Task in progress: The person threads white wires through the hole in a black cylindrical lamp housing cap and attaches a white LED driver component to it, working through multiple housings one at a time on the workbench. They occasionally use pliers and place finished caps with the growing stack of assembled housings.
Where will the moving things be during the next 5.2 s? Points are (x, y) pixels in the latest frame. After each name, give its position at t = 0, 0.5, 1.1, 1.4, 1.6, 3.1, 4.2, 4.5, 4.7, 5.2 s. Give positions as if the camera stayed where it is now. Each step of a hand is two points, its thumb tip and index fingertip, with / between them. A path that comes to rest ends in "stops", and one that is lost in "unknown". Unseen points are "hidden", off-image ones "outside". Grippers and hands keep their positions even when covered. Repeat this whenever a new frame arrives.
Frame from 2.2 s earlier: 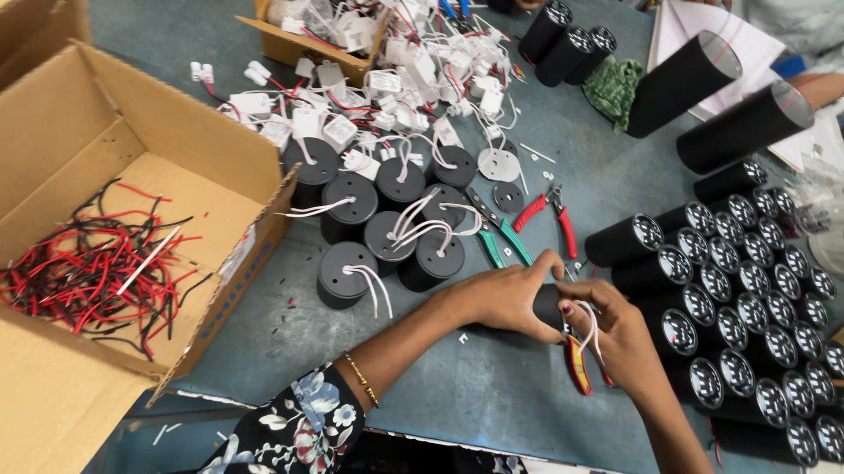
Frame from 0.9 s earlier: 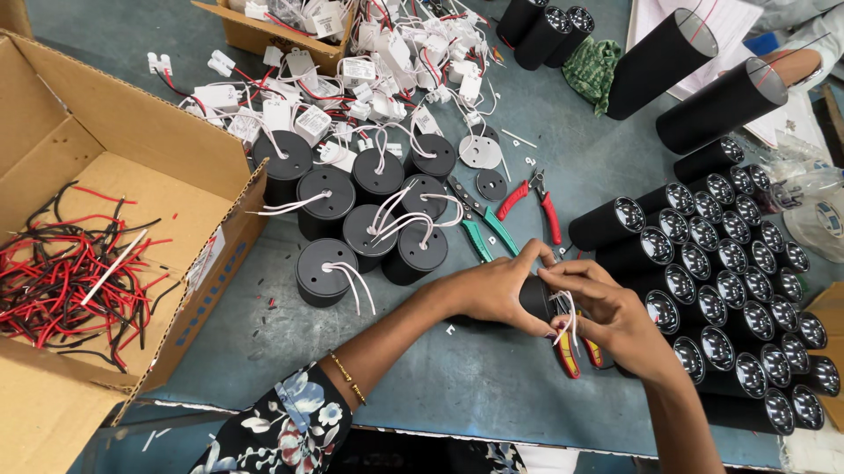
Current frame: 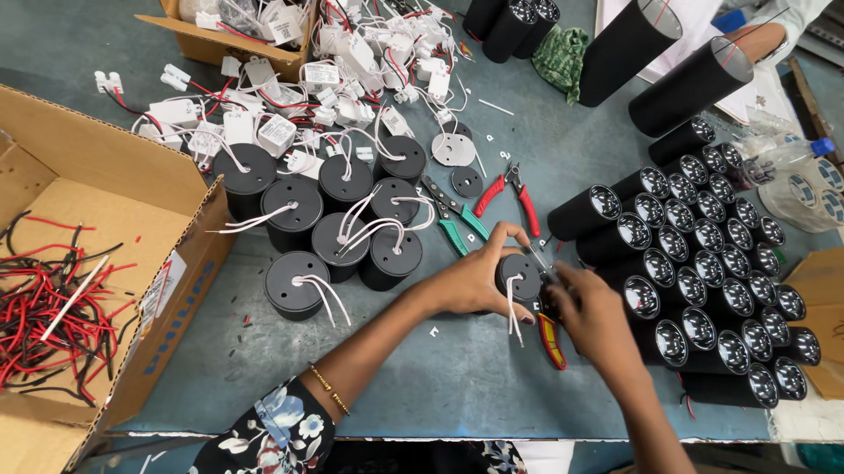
slim clear plastic case: (542, 265) (550, 262) (555, 275) (553, 278) (542, 274) (536, 287) (539, 261) (540, 263) (526, 253) (530, 283)
right hand: (560, 287)/(563, 264) (560, 280)/(571, 266) (550, 288)/(566, 279) (547, 303)/(555, 278) (555, 310)/(546, 276) (559, 302)/(532, 278) (555, 260)/(525, 235) (569, 259)/(526, 243) (557, 265)/(525, 242) (544, 299)/(525, 272)

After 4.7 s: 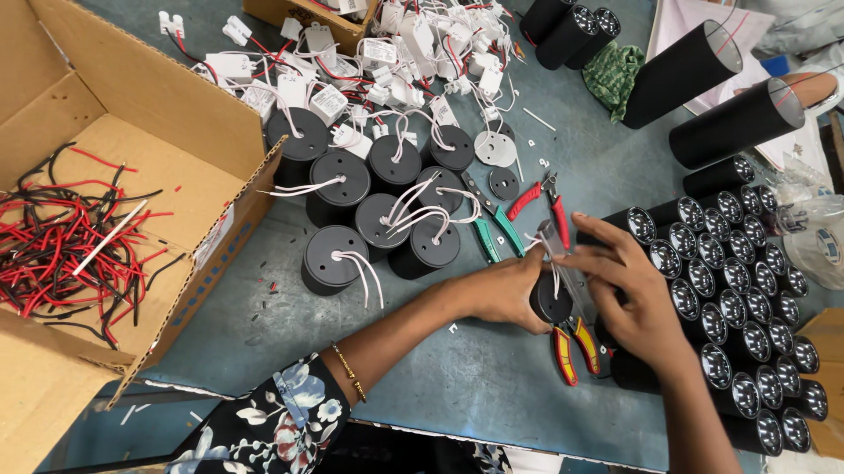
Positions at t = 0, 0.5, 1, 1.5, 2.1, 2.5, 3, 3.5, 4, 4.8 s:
black cylindrical lamp housing with cap and white wires: (549, 299) (546, 298) (551, 302) (559, 310) (559, 312) (557, 320) (557, 315) (556, 318) (558, 313) (558, 307)
slim clear plastic case: (561, 263) (560, 294) (575, 303) (586, 313) (584, 313) (580, 320) (580, 311) stops
left hand: (548, 335)/(546, 259) (550, 336)/(558, 270) (557, 337)/(560, 272) (562, 338)/(567, 271) (563, 342)/(570, 272) (571, 350)/(572, 279) (570, 342)/(571, 271) (570, 342)/(572, 273) (571, 347)/(565, 267) (557, 335)/(555, 291)
right hand: (590, 280)/(562, 253) (571, 313)/(557, 282) (594, 327)/(573, 303) (596, 321)/(585, 314) (599, 336)/(580, 309) (608, 350)/(573, 317) (602, 344)/(569, 313) (607, 348)/(568, 313) (580, 338)/(570, 305) (552, 323)/(582, 290)

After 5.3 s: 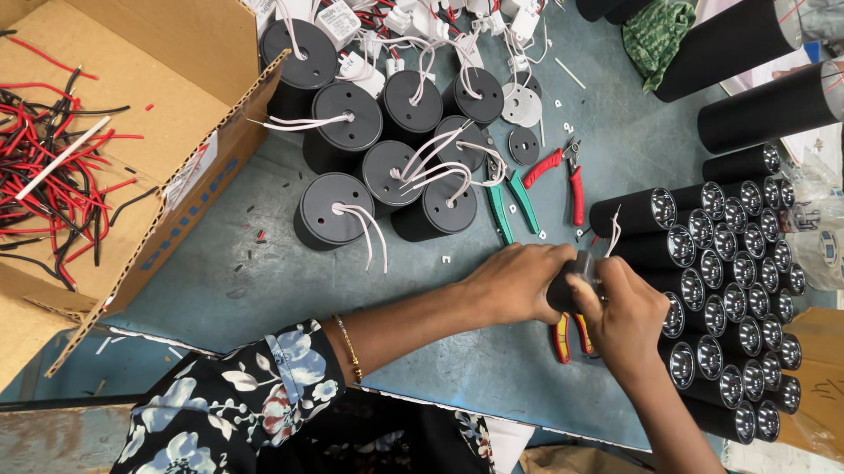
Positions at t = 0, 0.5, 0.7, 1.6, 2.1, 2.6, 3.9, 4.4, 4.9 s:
black cylindrical lamp housing with cap and white wires: (564, 290) (568, 284) (573, 285) (566, 277) (572, 277) (561, 287) (566, 283) (586, 236) (536, 225)
slim clear plastic case: (587, 269) (588, 255) (595, 257) (595, 264) (605, 260) (588, 257) hidden hidden (603, 251)
left hand: (560, 315)/(563, 268) (561, 315)/(564, 261) (568, 323)/(580, 273) (559, 323)/(585, 270) (565, 318)/(586, 270) (550, 326)/(571, 282) (554, 325)/(593, 264) (578, 242)/(597, 207) (543, 205)/(546, 208)
right hand: (565, 277)/(598, 280) (571, 265)/(601, 269) (591, 279)/(604, 255) (604, 313)/(610, 272) (607, 312)/(606, 283) (594, 300)/(595, 273) (628, 265)/(635, 241) (617, 236)/(576, 216) (528, 242)/(541, 210)

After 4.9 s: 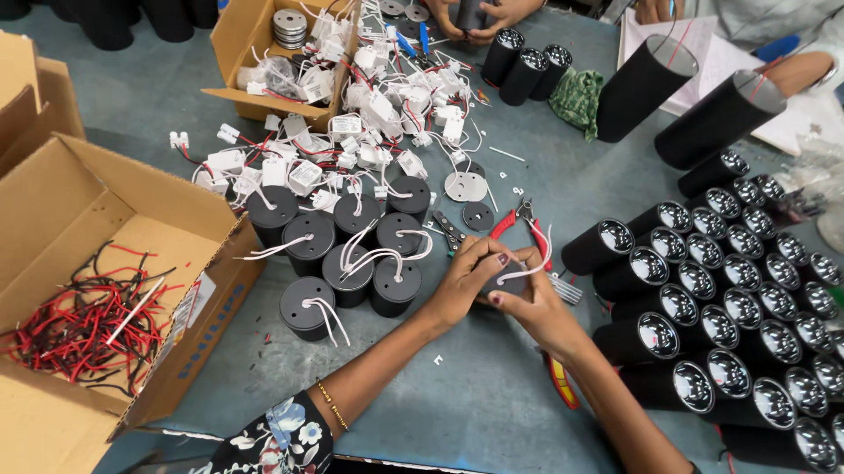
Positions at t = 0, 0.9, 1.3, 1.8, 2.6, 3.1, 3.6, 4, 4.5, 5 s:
left hand: (499, 261)/(508, 263) (509, 279)/(511, 275) (491, 251)/(515, 248) (507, 273)/(512, 271) (502, 264)/(511, 264) (495, 254)/(518, 253) (513, 284)/(517, 281) (496, 258)/(521, 252) (507, 272)/(516, 271) (497, 258)/(525, 257)
right hand: (494, 296)/(502, 266) (483, 310)/(500, 271) (531, 277)/(509, 251) (481, 310)/(500, 272) (492, 302)/(502, 271) (524, 280)/(509, 257) (485, 312)/(504, 278) (525, 286)/(509, 258) (493, 309)/(505, 274) (528, 285)/(510, 261)

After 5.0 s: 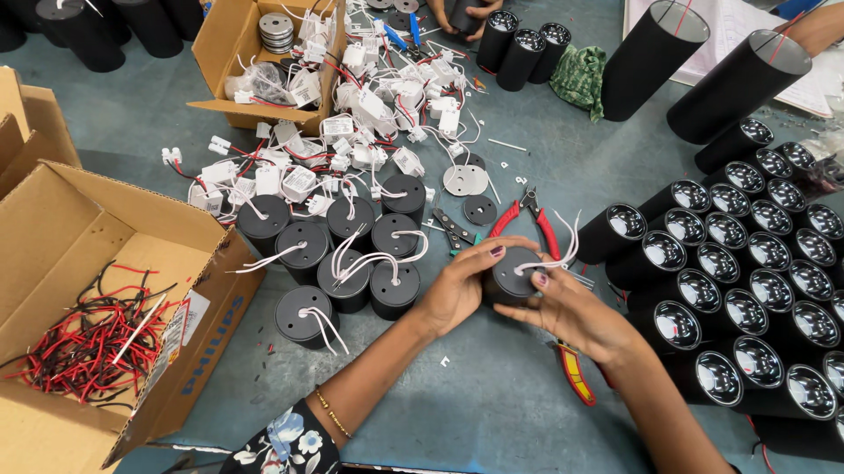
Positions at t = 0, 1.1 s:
black cylindrical lamp housing with cap and white wires: (513, 276) (528, 349)
left hand: (498, 254)/(529, 250) (533, 402)/(546, 331)
right hand: (534, 279)/(516, 255) (549, 354)/(514, 337)

